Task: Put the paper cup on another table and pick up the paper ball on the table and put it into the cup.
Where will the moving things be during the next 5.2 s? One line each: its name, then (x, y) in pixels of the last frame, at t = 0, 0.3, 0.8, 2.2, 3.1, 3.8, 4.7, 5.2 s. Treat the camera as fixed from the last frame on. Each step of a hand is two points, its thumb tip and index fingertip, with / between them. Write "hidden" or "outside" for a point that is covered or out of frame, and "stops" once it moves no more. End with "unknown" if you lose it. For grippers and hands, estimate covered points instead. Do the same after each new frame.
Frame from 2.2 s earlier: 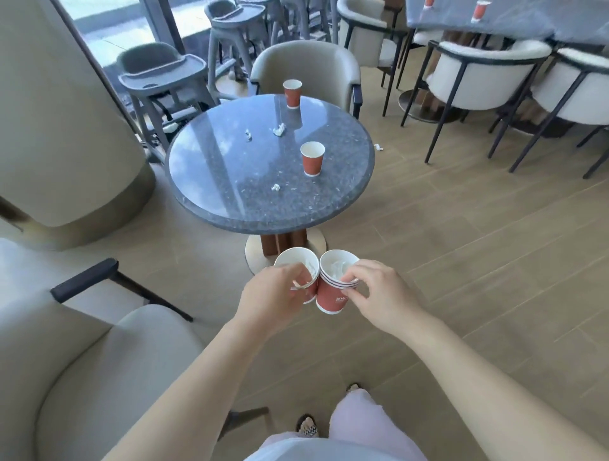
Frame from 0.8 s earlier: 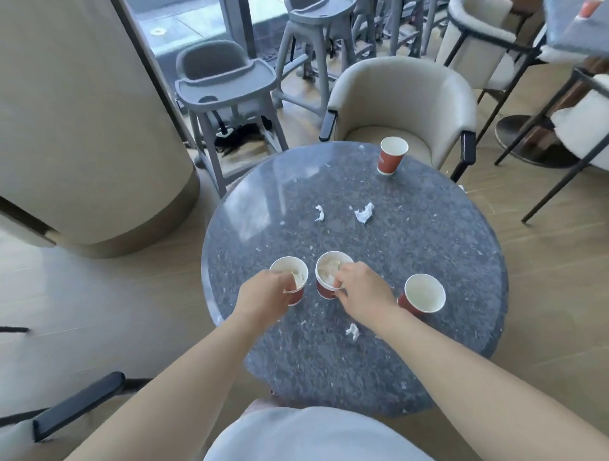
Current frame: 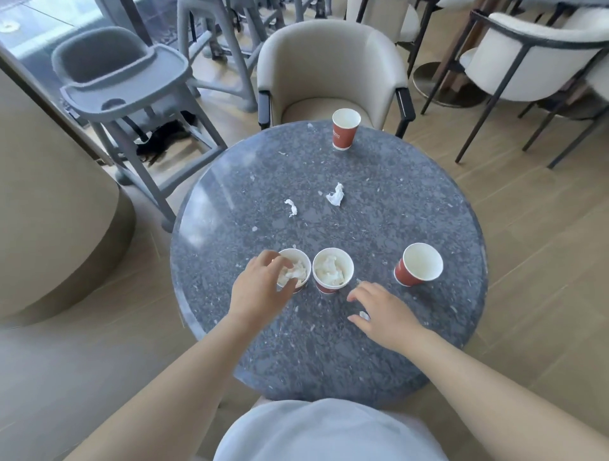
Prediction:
stack of red paper cups: (295, 269) (293, 269) (293, 269) (293, 269) (293, 269) (290, 262) (452, 245) (442, 262)
stack of red paper cups: (332, 270) (332, 270) (332, 270) (332, 270) (332, 270) (337, 266) (510, 242) (543, 263)
small crumpled paper ball: (364, 315) (359, 320) (362, 285) hidden hidden hidden hidden hidden
thin crumpled paper scrap: (290, 207) (290, 207) (290, 207) (300, 205) (290, 251) hidden hidden hidden
large crumpled paper ball: (335, 195) (335, 195) (335, 195) (337, 198) (329, 256) hidden hidden hidden
left hand: (294, 278)/(290, 266) (291, 283)/(287, 269) (291, 267)/(291, 256) (296, 205)/(304, 201) (297, 253)/(306, 245) (301, 276)/(306, 267) (455, 262)/(464, 248) (449, 277)/(452, 265)
right hand: (349, 313)/(348, 298) (357, 321)/(347, 309) (371, 285)/(356, 282) (340, 195)/(334, 192) (328, 259)/(321, 254) (338, 282)/(337, 278) (534, 259)/(528, 254) (572, 277)/(566, 275)

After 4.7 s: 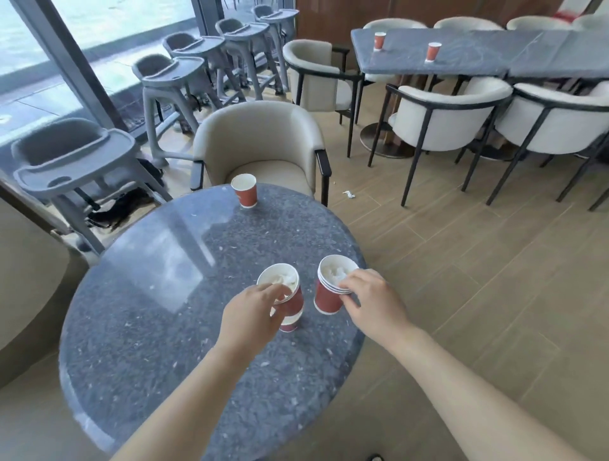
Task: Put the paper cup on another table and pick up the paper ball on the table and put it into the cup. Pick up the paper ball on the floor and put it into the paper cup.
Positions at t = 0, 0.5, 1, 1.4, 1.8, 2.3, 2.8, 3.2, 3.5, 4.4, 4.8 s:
stack of red paper cups: (282, 290) (295, 306) (311, 279) (277, 249) (251, 237) (251, 212) (249, 216) (261, 223) (286, 233) (377, 175) (418, 134)
stack of red paper cups: (334, 283) (370, 300) (366, 267) (325, 234) (288, 215) (253, 145) (246, 182) (269, 201) (297, 212) (377, 174) (431, 133)
red paper cup: (289, 320) (289, 320) (316, 299) hidden hidden hidden hidden hidden hidden hidden hidden
left hand: (279, 306)/(288, 293) (293, 320)/(301, 309) (312, 292)/(318, 286) (285, 255)/(286, 254) (252, 247)/(258, 244) (256, 215)/(255, 214) (259, 221)/(259, 219) (271, 225)/(270, 226) (293, 239)/(293, 237) (383, 161)/(377, 158) (425, 134)/(430, 129)
right hand: (346, 297)/(340, 294) (388, 312)/(381, 309) (382, 276)/(377, 274) (337, 236)/(335, 236) (300, 214)/(299, 214) (269, 146)/(268, 145) (260, 175)/(257, 180) (284, 196)/(282, 201) (312, 209)/(309, 214) (387, 171)/(383, 174) (438, 128)/(433, 131)

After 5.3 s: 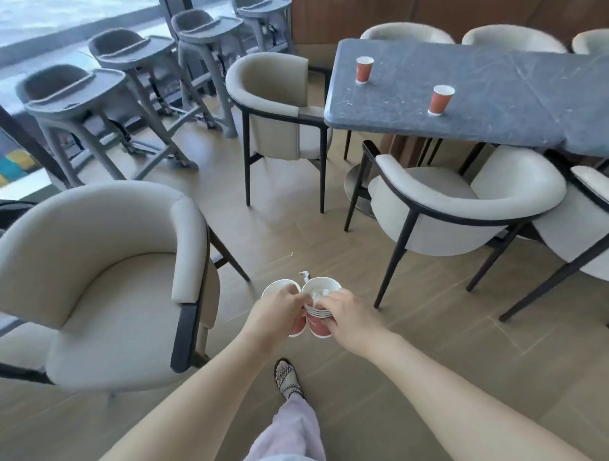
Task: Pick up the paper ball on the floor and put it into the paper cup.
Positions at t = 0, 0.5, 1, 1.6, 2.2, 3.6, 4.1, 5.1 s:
stack of red paper cups: (286, 304) (269, 216) (264, 209) (272, 256) (270, 251) (276, 247) (274, 235) (282, 117)
stack of red paper cups: (321, 304) (293, 212) (286, 210) (288, 257) (284, 253) (291, 252) (288, 241) (304, 128)
twisted white tissue: (305, 276) (305, 276) (305, 276) (305, 276) (306, 278) (309, 285) (296, 233) (309, 114)
left hand: (303, 309)/(308, 303) (280, 212)/(283, 214) (276, 210)/(276, 210) (282, 259)/(282, 258) (279, 255)/(279, 254) (285, 252)/(285, 250) (282, 241)/(282, 241) (292, 127)/(293, 128)
right hand: (323, 311)/(317, 304) (301, 215)/(297, 213) (306, 205)/(300, 200) (305, 259)/(302, 258) (305, 272)/(300, 274) (312, 284)/(309, 284) (296, 235)/(293, 233) (308, 117)/(307, 108)

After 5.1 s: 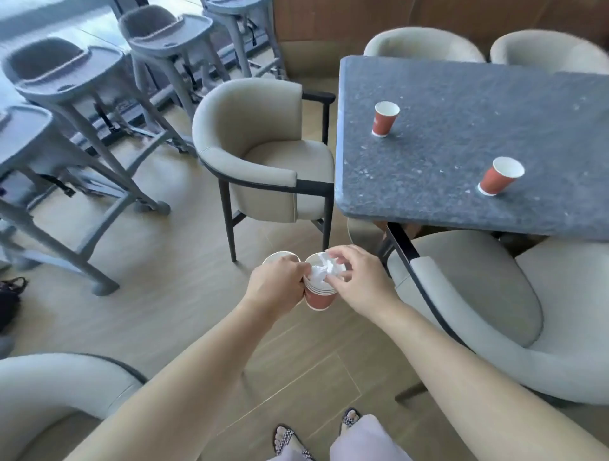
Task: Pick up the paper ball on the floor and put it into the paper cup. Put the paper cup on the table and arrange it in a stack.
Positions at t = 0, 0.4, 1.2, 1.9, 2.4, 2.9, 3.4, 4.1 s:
stack of red paper cups: (283, 263) (326, 222) (372, 135) (380, 87) (390, 78) (400, 107) (441, 138) (464, 151)
stack of red paper cups: (321, 281) (360, 242) (399, 153) (396, 111) (404, 124) (427, 128) (463, 142) (504, 153)
twisted white tissue: (329, 267) (365, 227) (410, 147) hidden hidden hidden hidden hidden
red paper cup: (384, 119) (384, 119) (384, 119) (384, 119) (384, 119) (384, 119) (429, 158) hidden
left hand: (300, 280)/(301, 281) (341, 238)/(346, 238) (389, 147)/(394, 148) (386, 86)/(393, 82) (385, 83)/(398, 78) (394, 111)/(405, 111) (433, 141)/(444, 143) (462, 159)/(466, 160)
right hand: (328, 275)/(324, 255) (380, 240)/(367, 231) (405, 144)/(407, 143) (396, 116)/(396, 111) (405, 127)/(404, 124) (428, 132)/(427, 127) (460, 150)/(460, 147) (500, 161)/(500, 159)

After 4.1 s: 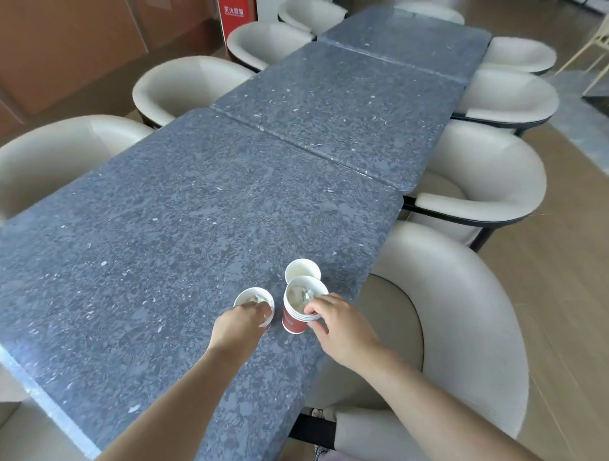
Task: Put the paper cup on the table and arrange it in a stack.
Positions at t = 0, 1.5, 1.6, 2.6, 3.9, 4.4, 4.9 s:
stack of red paper cups: (255, 306) (259, 300) (259, 301) (242, 344) outside outside outside
stack of red paper cups: (303, 303) (297, 277) (297, 274) (276, 312) outside outside outside
red paper cup: (302, 271) (297, 298) (297, 296) hidden hidden hidden hidden
left hand: (265, 319)/(266, 311) (268, 312)/(265, 298) (270, 312)/(263, 309) (243, 347)/(240, 331) outside outside outside
right hand: (311, 317)/(309, 315) (309, 301)/(297, 291) (307, 299)/(292, 285) (278, 326)/(265, 309) outside outside outside

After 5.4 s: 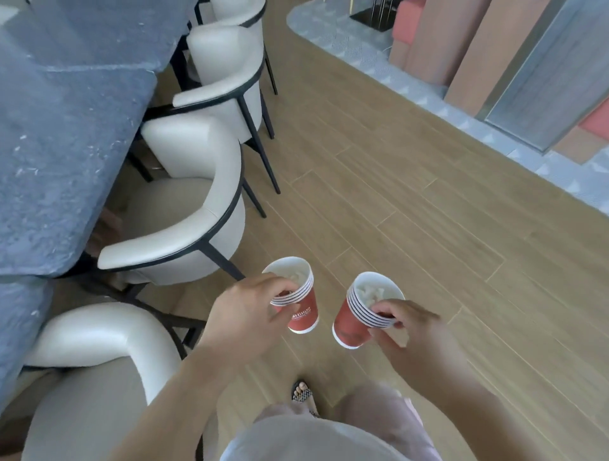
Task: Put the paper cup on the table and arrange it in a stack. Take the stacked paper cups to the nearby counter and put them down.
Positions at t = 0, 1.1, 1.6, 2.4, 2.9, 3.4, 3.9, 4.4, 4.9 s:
stack of red paper cups: (295, 294) (347, 66) outside outside outside outside outside outside outside
stack of red paper cups: (364, 309) (371, 60) (373, 7) outside outside outside outside outside outside
left hand: (290, 308)/(292, 291) (347, 69)/(347, 64) outside outside outside outside outside outside outside
right hand: (375, 336)/(368, 318) (380, 65)/(372, 58) (379, 14)/(375, 5) outside outside outside outside outside outside

